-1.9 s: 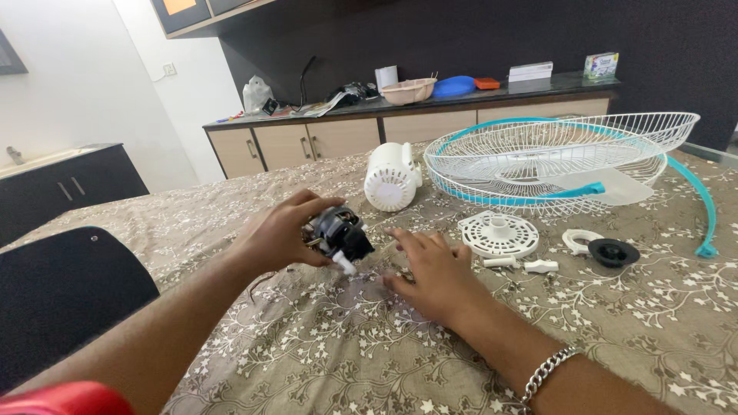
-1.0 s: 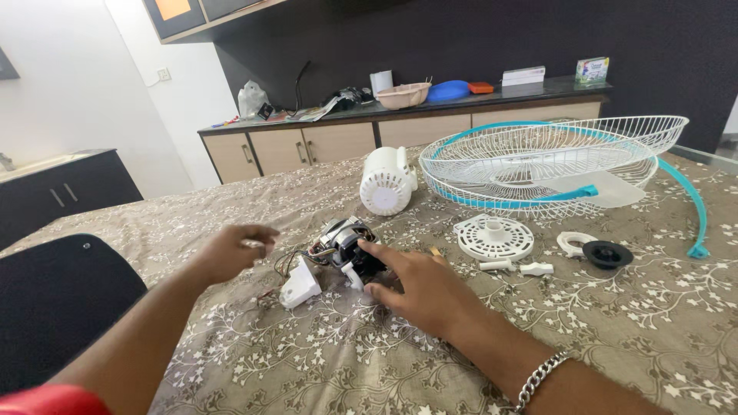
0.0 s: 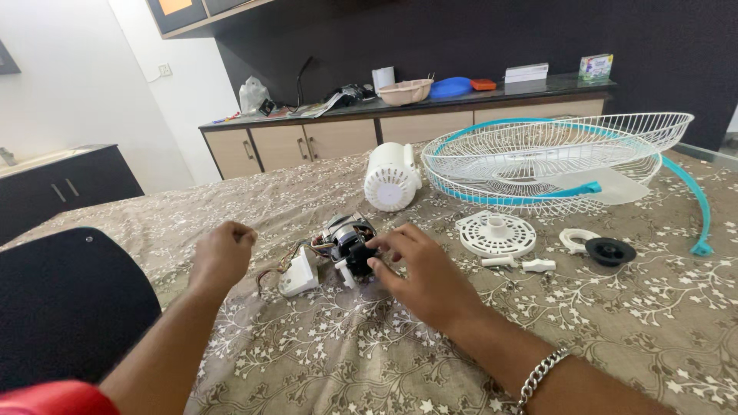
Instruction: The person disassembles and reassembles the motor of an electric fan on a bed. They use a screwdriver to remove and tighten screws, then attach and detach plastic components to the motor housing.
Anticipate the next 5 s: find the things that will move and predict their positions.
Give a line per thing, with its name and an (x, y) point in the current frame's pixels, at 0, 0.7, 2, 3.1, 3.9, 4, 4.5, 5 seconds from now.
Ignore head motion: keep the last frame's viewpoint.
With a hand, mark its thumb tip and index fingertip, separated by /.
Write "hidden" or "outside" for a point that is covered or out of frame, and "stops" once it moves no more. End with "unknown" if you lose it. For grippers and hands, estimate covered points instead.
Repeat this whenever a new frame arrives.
left hand: (252, 236)/(250, 238) (369, 254)/(359, 226) (353, 284)/(346, 221) (367, 283)/(344, 221) (366, 268)/(344, 215) (366, 267)/(345, 213) (361, 261)/(320, 210) (367, 262)/(330, 216)
right hand: (371, 268)/(371, 249) (377, 251)/(364, 246) (380, 258)/(372, 246) (381, 254)/(377, 244) (383, 245)/(385, 245) (384, 246)/(385, 245) (381, 259)/(379, 251) (358, 235)/(349, 225)

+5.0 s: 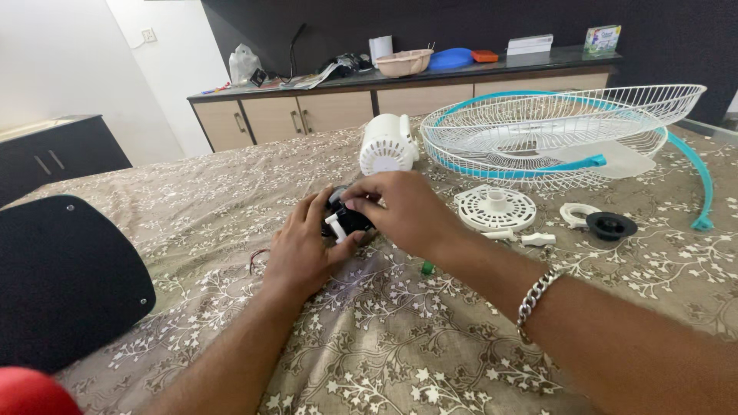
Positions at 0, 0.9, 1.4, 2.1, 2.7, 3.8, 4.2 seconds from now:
black and silver fan motor: (346, 217) (335, 230) (344, 223) (348, 213) (348, 215) (343, 220) (343, 221)
green-handled screwdriver: (428, 267) (428, 267) (428, 267) (432, 258) (373, 192) (367, 216) (368, 217)
right hand: (354, 206)/(345, 196) (334, 211)/(333, 204) (333, 205)/(326, 190) (434, 274)/(404, 262) (372, 200)/(373, 178) (360, 229)/(356, 204) (362, 229)/(355, 202)

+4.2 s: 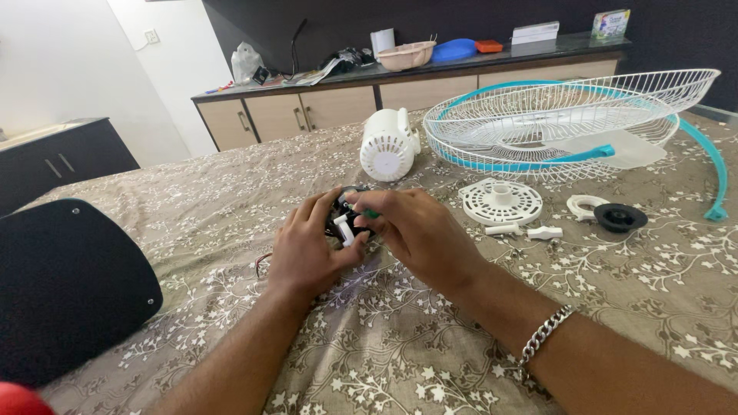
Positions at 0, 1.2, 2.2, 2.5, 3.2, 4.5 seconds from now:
green-handled screwdriver: (368, 213) hidden hidden hidden hidden (353, 212)
right hand: (363, 225)/(355, 198) (344, 233)/(317, 202) (357, 227)/(338, 187) (352, 234)/(334, 197) (357, 232)/(335, 202) (354, 231)/(335, 185)

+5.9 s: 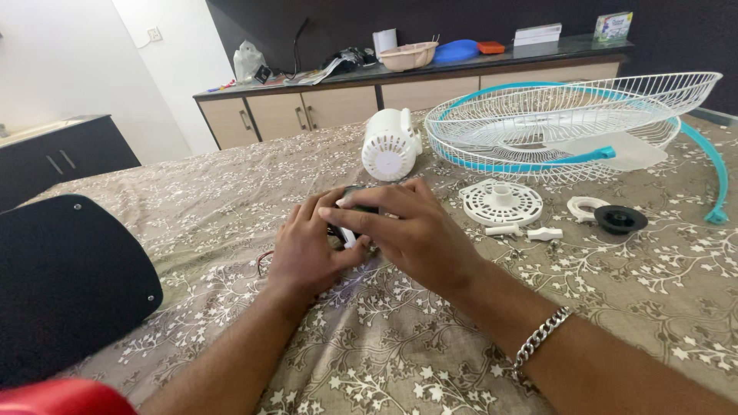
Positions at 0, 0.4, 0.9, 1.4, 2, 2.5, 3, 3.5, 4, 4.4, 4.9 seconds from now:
black and silver fan motor: (343, 228) (343, 223) (343, 224) (341, 225) (342, 224) (350, 220) (366, 218) (360, 216) stops
green-handled screwdriver: hidden hidden hidden hidden hidden (360, 200) (417, 199) (412, 256) stops
white plastic tube knob: (500, 231) (500, 231) (500, 231) (500, 231) (500, 231) (500, 231) (500, 231) (496, 226) (492, 224) (409, 165) (384, 221)
left hand: (366, 240)/(339, 189) (362, 234)/(338, 188) (364, 238)/(337, 189) (362, 237)/(337, 194) (361, 238)/(338, 194) (364, 237)/(334, 186) (373, 259)/(351, 188) (344, 258)/(348, 187) (366, 264)/(358, 194) (374, 266)/(352, 192) (383, 265)/(347, 192)
right hand: (354, 238)/(328, 210) (361, 234)/(332, 207) (353, 235)/(330, 202) (352, 233)/(324, 204) (350, 233)/(322, 206) (351, 216)/(352, 194) (406, 176)/(416, 152) (441, 217)/(453, 215) (491, 229)/(492, 219) (413, 166)/(406, 172) (393, 217)/(388, 218)

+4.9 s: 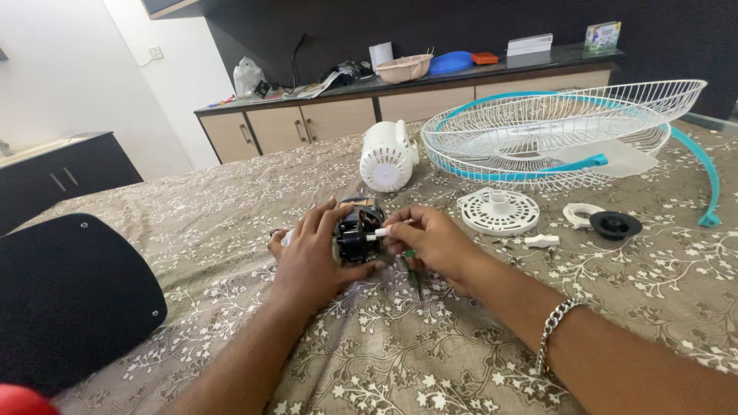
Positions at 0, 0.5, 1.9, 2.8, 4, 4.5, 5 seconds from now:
left hand: (384, 277)/(347, 205) (367, 268)/(331, 201) (332, 244)/(335, 246) stops
right hand: (392, 229)/(388, 230) (388, 226)/(380, 224) (391, 223)/(380, 211) (392, 218)/(392, 226) (396, 221)/(395, 224) (396, 227)/(388, 211) (395, 223)/(391, 217)

